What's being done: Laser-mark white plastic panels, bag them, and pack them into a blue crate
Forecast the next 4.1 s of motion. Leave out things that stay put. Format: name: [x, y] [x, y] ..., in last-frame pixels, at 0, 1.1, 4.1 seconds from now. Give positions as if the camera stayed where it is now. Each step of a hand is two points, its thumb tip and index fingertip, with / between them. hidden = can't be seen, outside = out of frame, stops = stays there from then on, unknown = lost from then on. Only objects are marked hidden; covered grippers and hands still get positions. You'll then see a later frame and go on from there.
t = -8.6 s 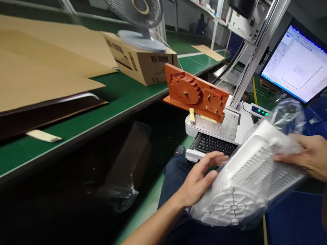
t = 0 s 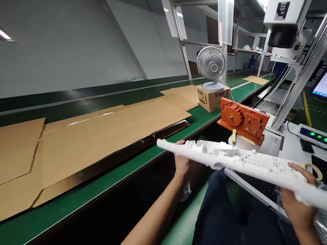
white plastic panel: [240, 163] [243, 119] [245, 118]
clear plastic bag: [296, 214] [273, 166] hidden
right hand: [284, 176]/[291, 166] [260, 134]/[264, 139] unknown

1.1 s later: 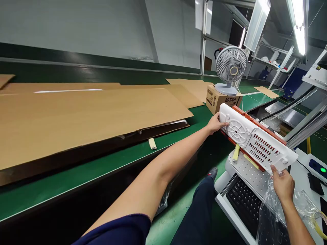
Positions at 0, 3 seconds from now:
left hand: [230, 124]/[225, 115] outside

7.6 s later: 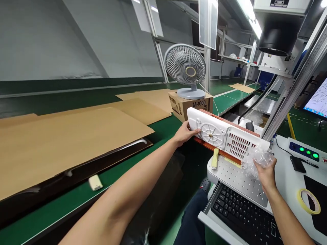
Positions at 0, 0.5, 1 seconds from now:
white plastic panel: [226, 138] [224, 136] [218, 144]
clear plastic bag: [257, 160] [255, 159] [255, 167]
left hand: [202, 130]/[195, 122] [202, 129]/[194, 123] [194, 134]/[186, 128]
right hand: [254, 159]/[265, 153] [253, 156]/[258, 151] [251, 164]/[254, 162]

